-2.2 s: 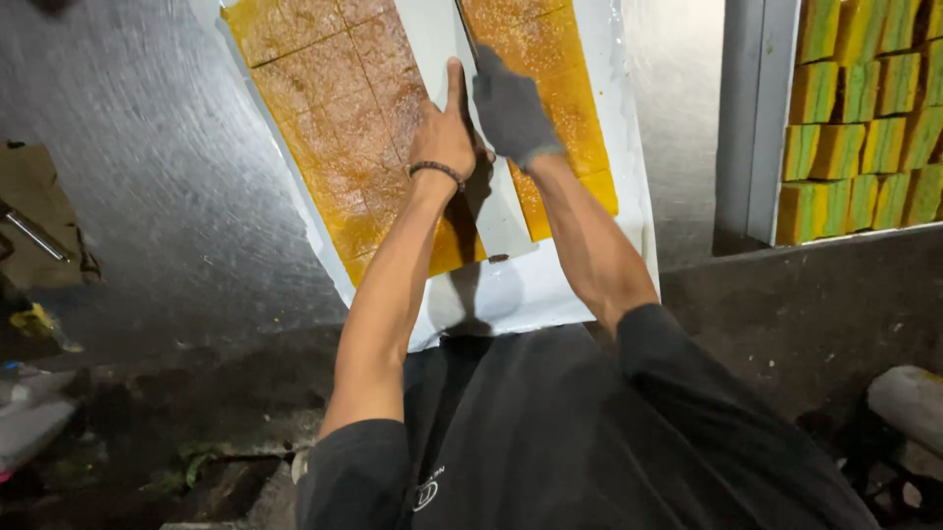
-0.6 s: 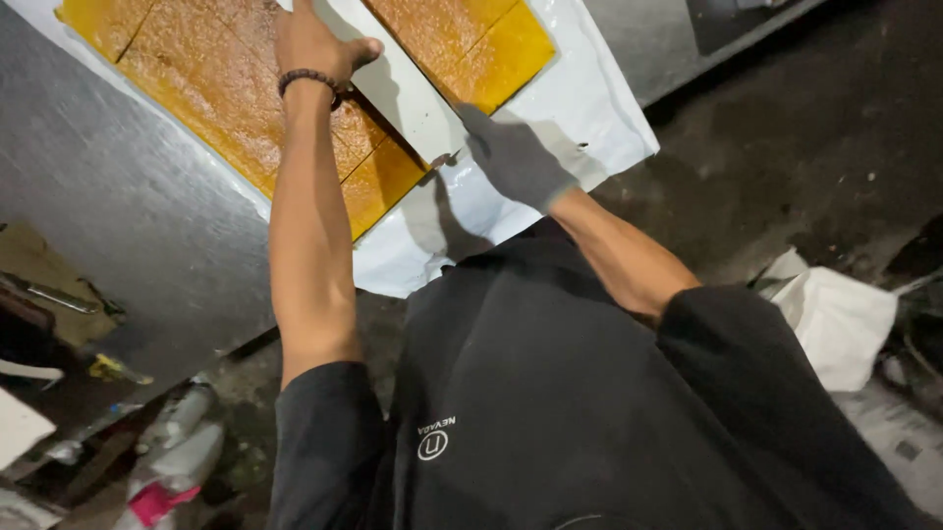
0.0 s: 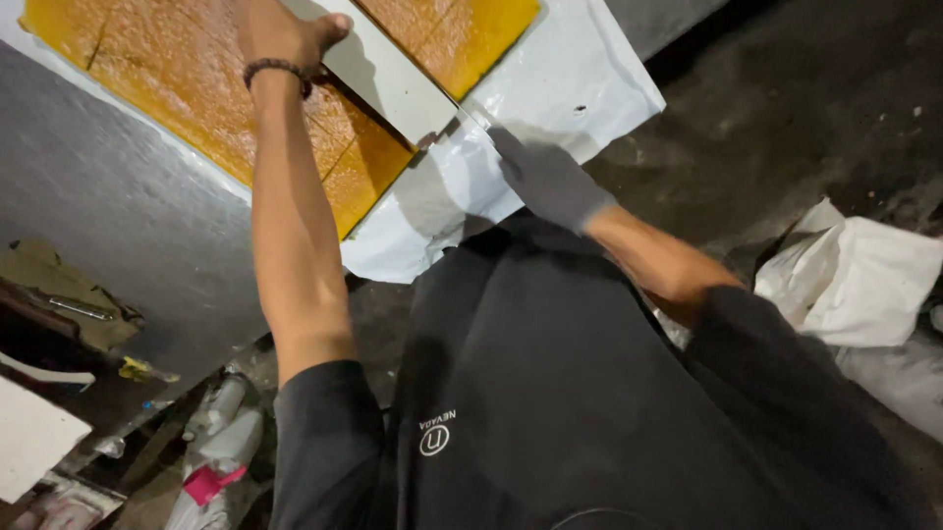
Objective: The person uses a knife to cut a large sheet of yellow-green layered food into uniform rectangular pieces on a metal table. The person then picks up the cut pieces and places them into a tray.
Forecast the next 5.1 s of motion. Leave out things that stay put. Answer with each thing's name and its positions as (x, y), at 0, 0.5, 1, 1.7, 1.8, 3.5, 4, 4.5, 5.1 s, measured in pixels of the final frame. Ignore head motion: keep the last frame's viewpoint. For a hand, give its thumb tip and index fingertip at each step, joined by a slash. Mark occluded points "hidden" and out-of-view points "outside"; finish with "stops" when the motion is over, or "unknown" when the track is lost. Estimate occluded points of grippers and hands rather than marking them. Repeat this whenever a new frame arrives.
long knife: (449, 97) (432, 49) outside outside outside outside outside outside (446, 29)
long white straightedge: (376, 66) (377, 55) (352, 18) (377, 6) (375, 6) (393, 31) (400, 26) (417, 50) (388, 73)
left hand: (341, 27)/(291, 10) (339, 9)/(299, 2) outside outside outside unknown
right hand: (502, 165)/(495, 130) (608, 256)/(605, 219) (436, 117)/(458, 105) (459, 87)/(477, 76) (455, 88)/(474, 75) (457, 77)/(471, 66) (463, 74)/(480, 62) (479, 68)/(486, 46) (438, 122)/(456, 105)

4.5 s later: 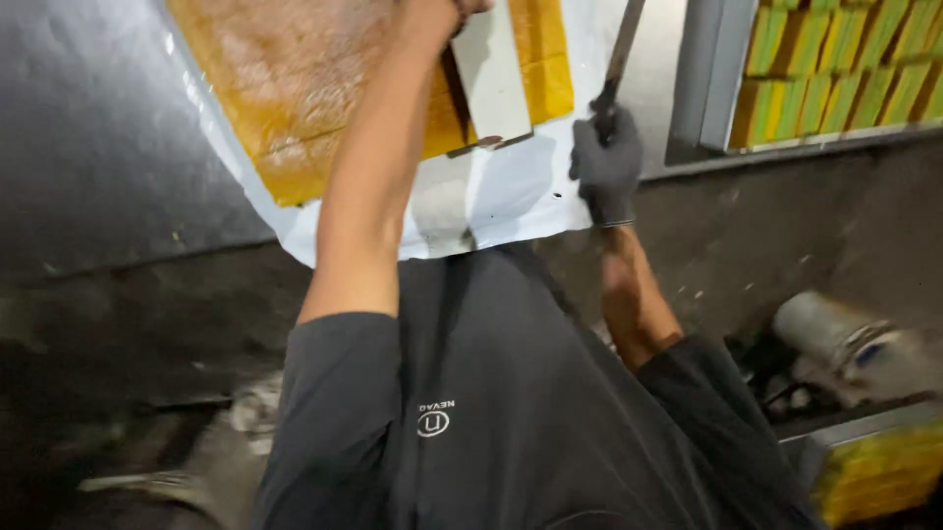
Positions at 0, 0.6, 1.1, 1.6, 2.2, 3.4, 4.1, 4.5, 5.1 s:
long knife: (622, 52) (569, 70) (595, 72) (604, 73) hidden hidden (529, 11) (537, 92) (516, 81)
long white straightedge: (491, 66) (490, 62) (507, 67) (494, 32) outside outside (484, 13) (480, 20) (482, 44)
left hand: (495, 10)/(469, 1) (475, 3)/(449, 3) (462, 21)/(439, 20) unknown
right hand: (578, 117)/(589, 106) (511, 131)/(527, 129) (523, 122)/(540, 130) (562, 129)/(576, 126) outside unknown

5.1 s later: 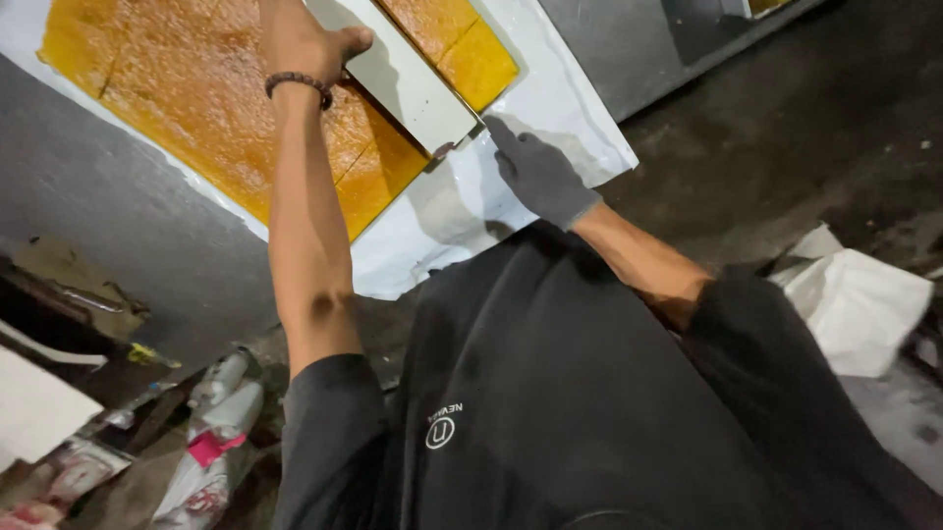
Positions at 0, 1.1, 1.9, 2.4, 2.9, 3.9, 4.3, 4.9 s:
long knife: (442, 79) hidden (474, 141) (187, 268) (235, 285) stops
long white straightedge: (390, 71) (343, 15) (421, 17) (230, 230) (263, 247) stops
yellow-green layered cake piece: hidden hidden hidden outside outside (497, 139) (494, 112) outside
yellow-green layered cake piece: hidden hidden hidden (521, 31) (521, 31) (521, 31) outside outside
left hand: (374, 43)/(317, 3) (355, 29)/outside outside (274, 225)/(216, 231) (326, 201)/(319, 198) (455, 177)/(454, 120) (532, 133)/(446, 102) outside
right hand: (511, 170)/(503, 132) outside (584, 210)/(582, 156) (322, 240)/(285, 206) outside (540, 15)/outside outside outside

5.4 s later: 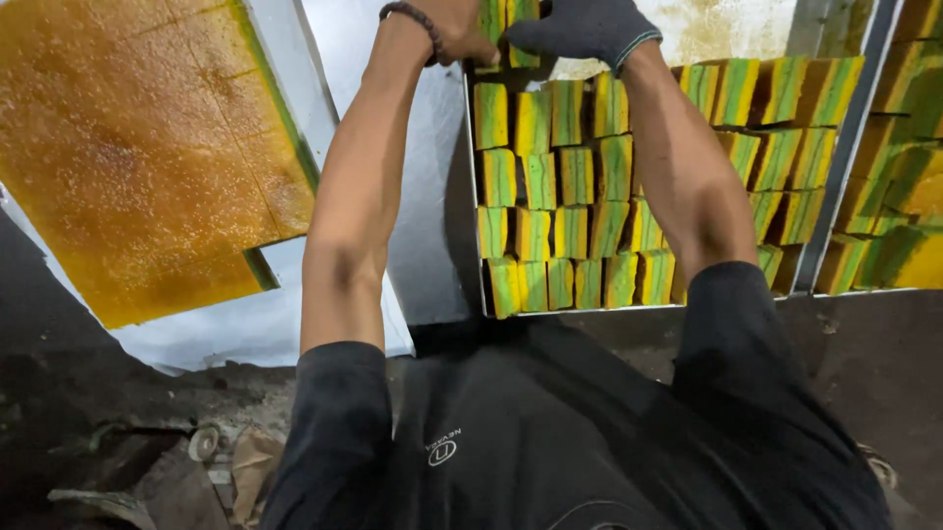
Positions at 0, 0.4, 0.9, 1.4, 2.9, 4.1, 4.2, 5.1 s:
yellow-green layered cake piece: (491, 26) (478, 46) hidden hidden hidden (567, 67) stops
yellow-green layered cake piece: (523, 32) (511, 56) hidden hidden hidden (671, 100) stops
yellow-green layered cake piece: hidden hidden hidden (215, 262) (629, 70) (689, 87) stops
yellow-green layered cake piece: (192, 231) (192, 231) (192, 231) (192, 231) hidden (723, 84) stops
yellow-green layered cake piece: (102, 238) (102, 238) (102, 238) (102, 238) (102, 238) (102, 238) (102, 238) (153, 219)
yellow-green layered cake piece: (139, 243) (139, 243) (139, 243) (139, 243) (139, 243) (139, 243) (139, 243) (182, 220)
left hand: (490, 61)/(459, 43) (482, 69)/(452, 49) (245, 181)/(226, 153) (232, 302)/(189, 274) (579, 81)/(577, 46) (588, 71)/(565, 51) unknown
right hand: (514, 36)/(535, 33) (503, 60)/(521, 33) (447, 220)/(447, 187) (241, 256)/(265, 214) unknown

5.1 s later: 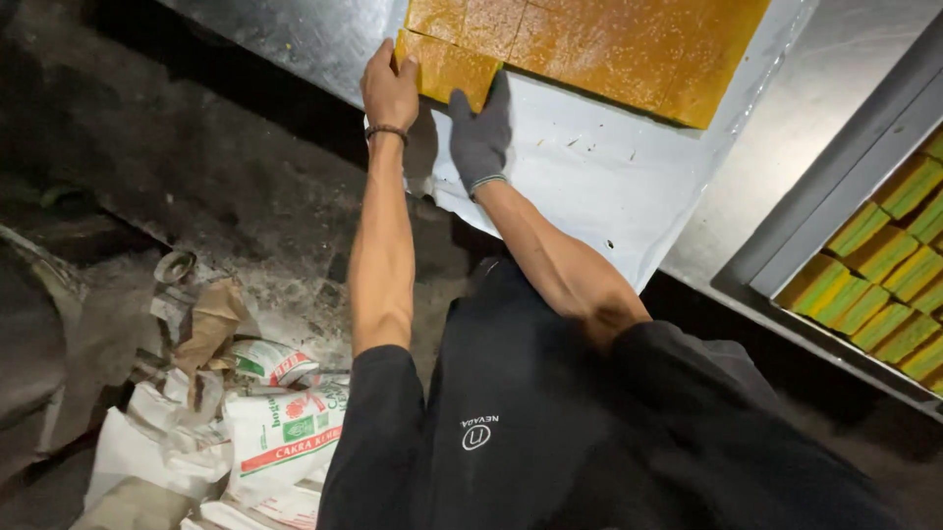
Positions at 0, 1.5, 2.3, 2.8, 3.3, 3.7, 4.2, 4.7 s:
yellow-green layered cake piece: (424, 63) outside outside outside outside outside outside hidden
yellow-green layered cake piece: (471, 78) outside outside outside outside outside outside hidden
yellow-green layered cake piece: (690, 97) (690, 97) (690, 97) (690, 97) (690, 97) (690, 97) (743, 96) (592, 75)
left hand: (410, 60)/(386, 44) outside (913, 179)/outside (926, 177)/(903, 147) (841, 148)/(846, 129) (655, 111)/(657, 79) (674, 137)/(694, 72) (587, 120)/(570, 45)
right hand: (458, 95)/(504, 76) outside outside (940, 173)/outside outside (865, 247)/(880, 220) (727, 102)/(817, 75) (666, 79)/(724, 65)

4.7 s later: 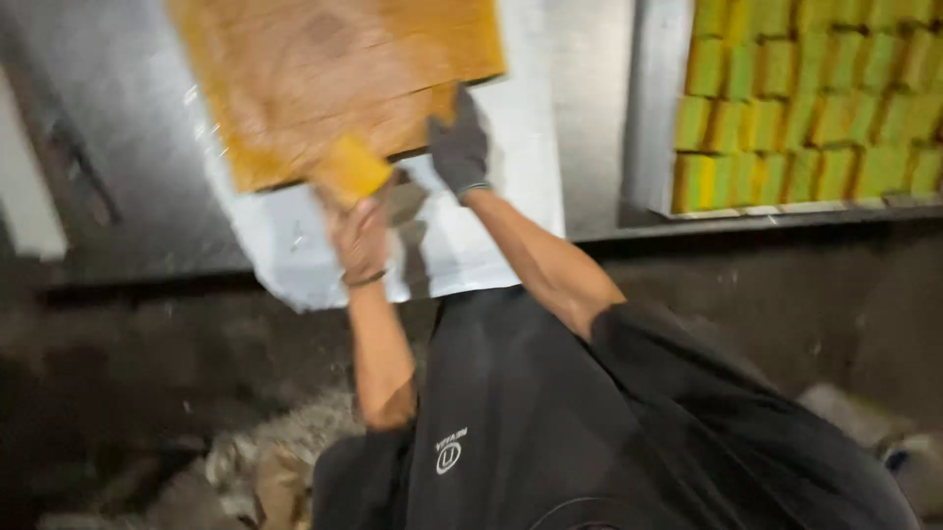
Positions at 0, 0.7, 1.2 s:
yellow-green layered cake piece: (351, 169) (899, 25) (790, 34)
yellow-green layered cake piece: (435, 110) (913, 37) (795, 31)
left hand: (365, 205)/(317, 162) (811, 72)/outside (752, 77)/outside
right hand: (428, 120)/(461, 85) (916, 46)/outside (811, 38)/(815, 12)

